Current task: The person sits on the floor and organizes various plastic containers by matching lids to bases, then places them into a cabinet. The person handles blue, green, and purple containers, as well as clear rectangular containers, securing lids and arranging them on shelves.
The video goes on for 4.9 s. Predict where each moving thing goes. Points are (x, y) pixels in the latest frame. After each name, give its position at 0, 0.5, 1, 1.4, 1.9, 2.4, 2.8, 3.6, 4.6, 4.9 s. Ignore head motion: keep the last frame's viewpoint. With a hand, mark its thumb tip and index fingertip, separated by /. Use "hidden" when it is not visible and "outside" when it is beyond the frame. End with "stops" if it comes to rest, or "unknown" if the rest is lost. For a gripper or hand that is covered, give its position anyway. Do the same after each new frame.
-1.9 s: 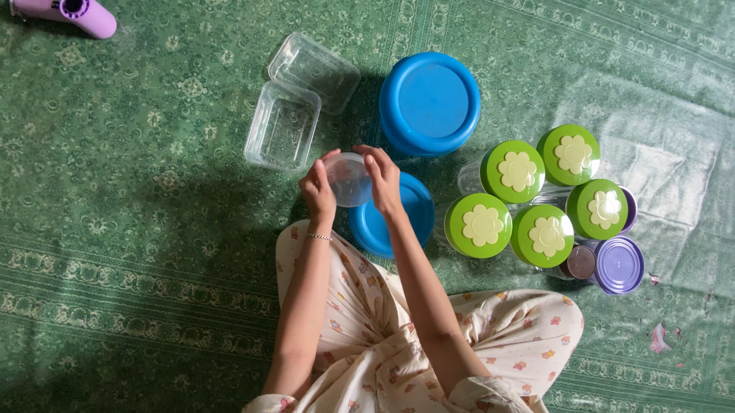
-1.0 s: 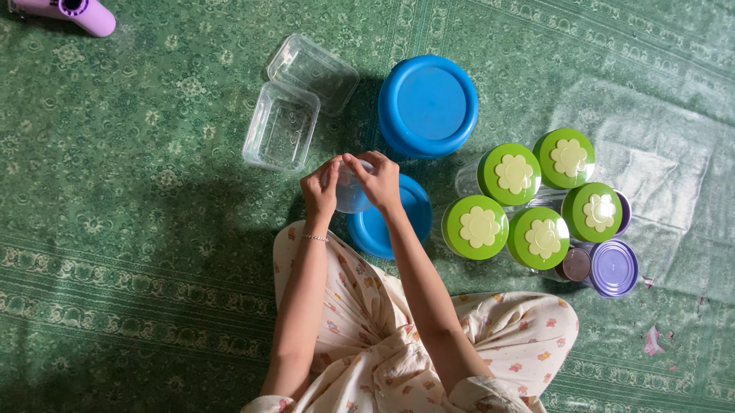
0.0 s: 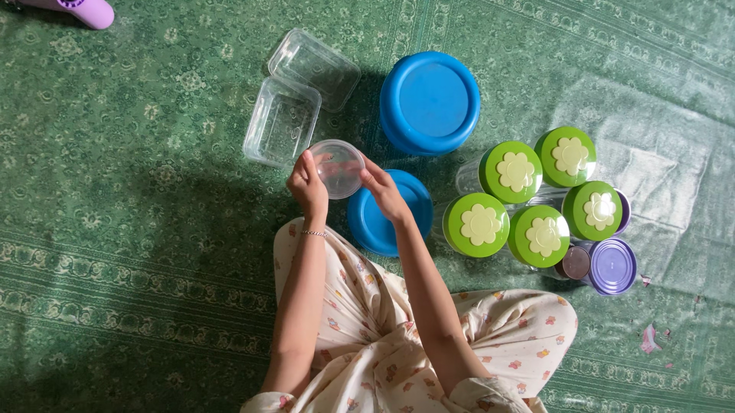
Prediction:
small round clear lidded container: (336, 169) (352, 178) (346, 172) (349, 142) (348, 151) (343, 156) stops
clear rectangular container base: (283, 122) (283, 122) (283, 122) (283, 122) (283, 122) (283, 122) (285, 112) (254, 92) (339, 154) (367, 181)
clear rectangular lid: (315, 69) (315, 69) (315, 69) (315, 69) (315, 69) (315, 69) (309, 41) (304, 28) (369, 153) (371, 196)
left hand: (306, 152)/(318, 149) (329, 155)/(340, 151) (321, 157)/(311, 133) (267, 163)/(260, 150) (278, 165)/(271, 160) (284, 160)/(261, 148) (304, 147)/(279, 147) (280, 141)/(237, 132) (288, 166)/(296, 146) (318, 176)/(320, 161)
right hand: (362, 171)/(354, 152) (374, 159)/(358, 152) (363, 146)/(349, 142) (369, 119)/(361, 120) (361, 127)/(362, 138) (345, 109)/(342, 92) (327, 107)/(327, 65) (343, 65)/(341, 49) (418, 157)/(421, 142) (422, 176)/(425, 166)

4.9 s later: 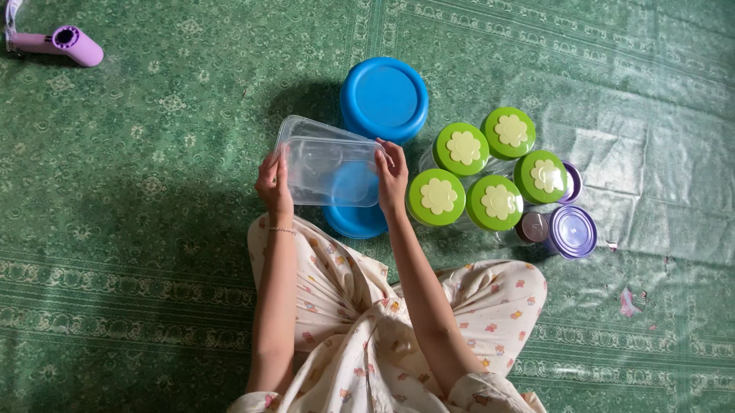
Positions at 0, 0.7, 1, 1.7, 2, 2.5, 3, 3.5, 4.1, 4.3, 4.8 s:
clear rectangular container base: (330, 163) (376, 199) (383, 214) (407, 239) (399, 230) (396, 231) (401, 237) (412, 252) stops
clear rectangular lid: (332, 172) (385, 202) (392, 218) (422, 241) (412, 232) (409, 233) (415, 239) (429, 251) (431, 252) (430, 251) (434, 254)
left hand: (281, 160)/(283, 148) (325, 211)/(326, 175) (328, 206)/(333, 187) (349, 208)/(363, 203) (332, 213)/(352, 201) (331, 214)/(349, 202) (333, 220)/(354, 213) (351, 232)/(360, 220) (346, 225)/(366, 220) (347, 226)/(368, 218) (367, 234)/(370, 223)
right hand: (380, 152)/(382, 143) (434, 197)/(429, 183) (440, 217)/(437, 197) (465, 225)/(455, 201) (465, 231)/(435, 209) (458, 232)/(432, 213) (463, 235)/(436, 209) (484, 227)/(444, 216) (481, 231)/(453, 210) (478, 230)/(453, 205) (476, 227)/(448, 214)

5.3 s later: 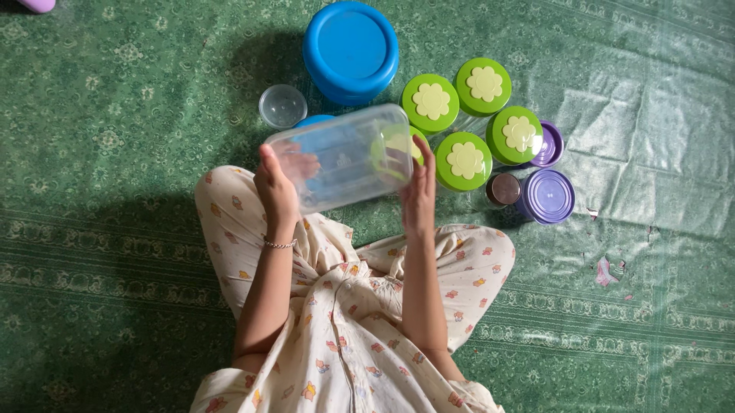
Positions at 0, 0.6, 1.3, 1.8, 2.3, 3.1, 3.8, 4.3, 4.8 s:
clear rectangular container base: (340, 159) (337, 150) (345, 167) (355, 193) (320, 179) (197, 60) (221, 70) (238, 60) (238, 60)
clear rectangular lid: (339, 156) (340, 147) (349, 164) (359, 185) (329, 172) (220, 67) (233, 77) stops
left hand: (261, 147)/(296, 146) (254, 152)/(300, 146) (272, 150)/(309, 149) (311, 152)/(316, 168) (276, 144)/(292, 156) (157, 101)/(194, 96) (197, 104)/(224, 121) (237, 92)/(180, 83) (402, 180)/(372, 118)
right hand: (419, 165)/(416, 139) (337, 203)/(358, 156) (415, 181)/(400, 148) (415, 153)/(396, 160) (358, 144)/(360, 129) (336, 69)/(320, 66) (353, 91)/(333, 99) (374, 111)/(355, 114) (454, 164)/(457, 153)

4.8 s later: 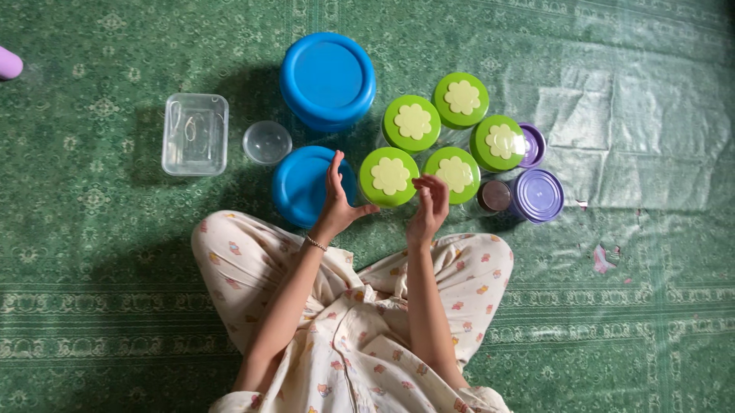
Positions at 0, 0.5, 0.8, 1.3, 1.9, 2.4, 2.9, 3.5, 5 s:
clear jar with green flower lid: (388, 177) (388, 181) (392, 187) (408, 194) (467, 360) (297, 251) (376, 30) outside hidden
left hand: (378, 209)/(338, 154) (384, 218)/(349, 159) (382, 217)/(352, 161) (391, 224)/(366, 156) (396, 342)/(409, 182) (304, 281)/(287, 21) (345, 128)/outside (406, 35)/outside unknown
right hand: (425, 188)/(426, 176) (375, 216)/(416, 191) (368, 212)/(418, 192) (373, 211)/(435, 194) (410, 293)/(534, 218) (353, 251)/(470, 113) (381, 156)/(441, 36) (419, 73)/outside unknown

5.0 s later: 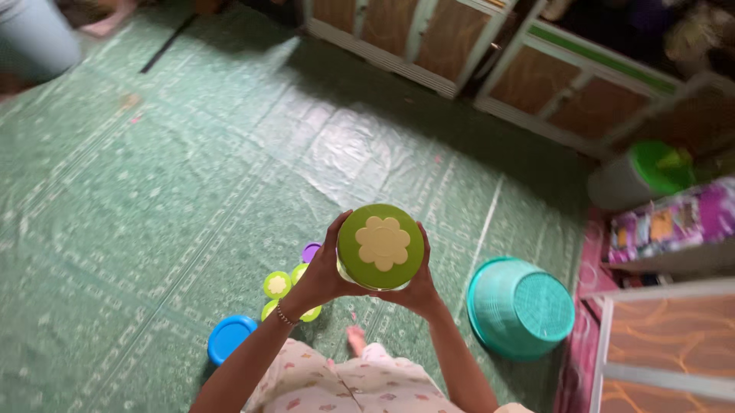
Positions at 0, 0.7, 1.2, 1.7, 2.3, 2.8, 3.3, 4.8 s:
clear jar with green flower lid: (380, 247) (559, 141) (600, 53) outside outside outside outside outside
left hand: (379, 292)/(348, 211) (550, 175)/(543, 103) (588, 81)/(590, 18) (622, 16)/outside outside outside outside outside
right hand: (371, 293)/(421, 225) (537, 179)/(598, 137) (574, 90)/(636, 53) (612, 24)/outside outside outside outside outside

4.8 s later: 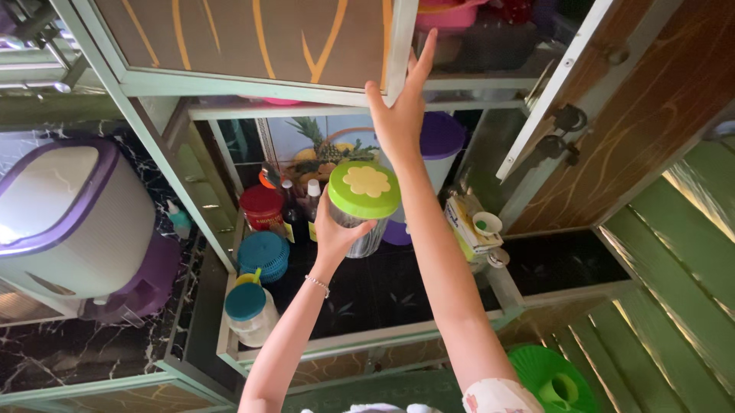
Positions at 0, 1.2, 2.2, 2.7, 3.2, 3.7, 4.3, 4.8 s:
clear jar with green flower lid: (362, 204) (287, 108) outside outside outside outside stops
cabinet door with red flowers on its inner side: (253, 44) outside stops
left hand: (373, 220)/(334, 181) (319, 141)/(244, 85) outside outside outside outside (118, 154)/(85, 129) (79, 409)/(41, 409)
right hand: (372, 85)/(439, 32) (288, 153)/(322, 31) outside outside outside outside (218, 68)/(213, 38) (191, 281)/(177, 264)

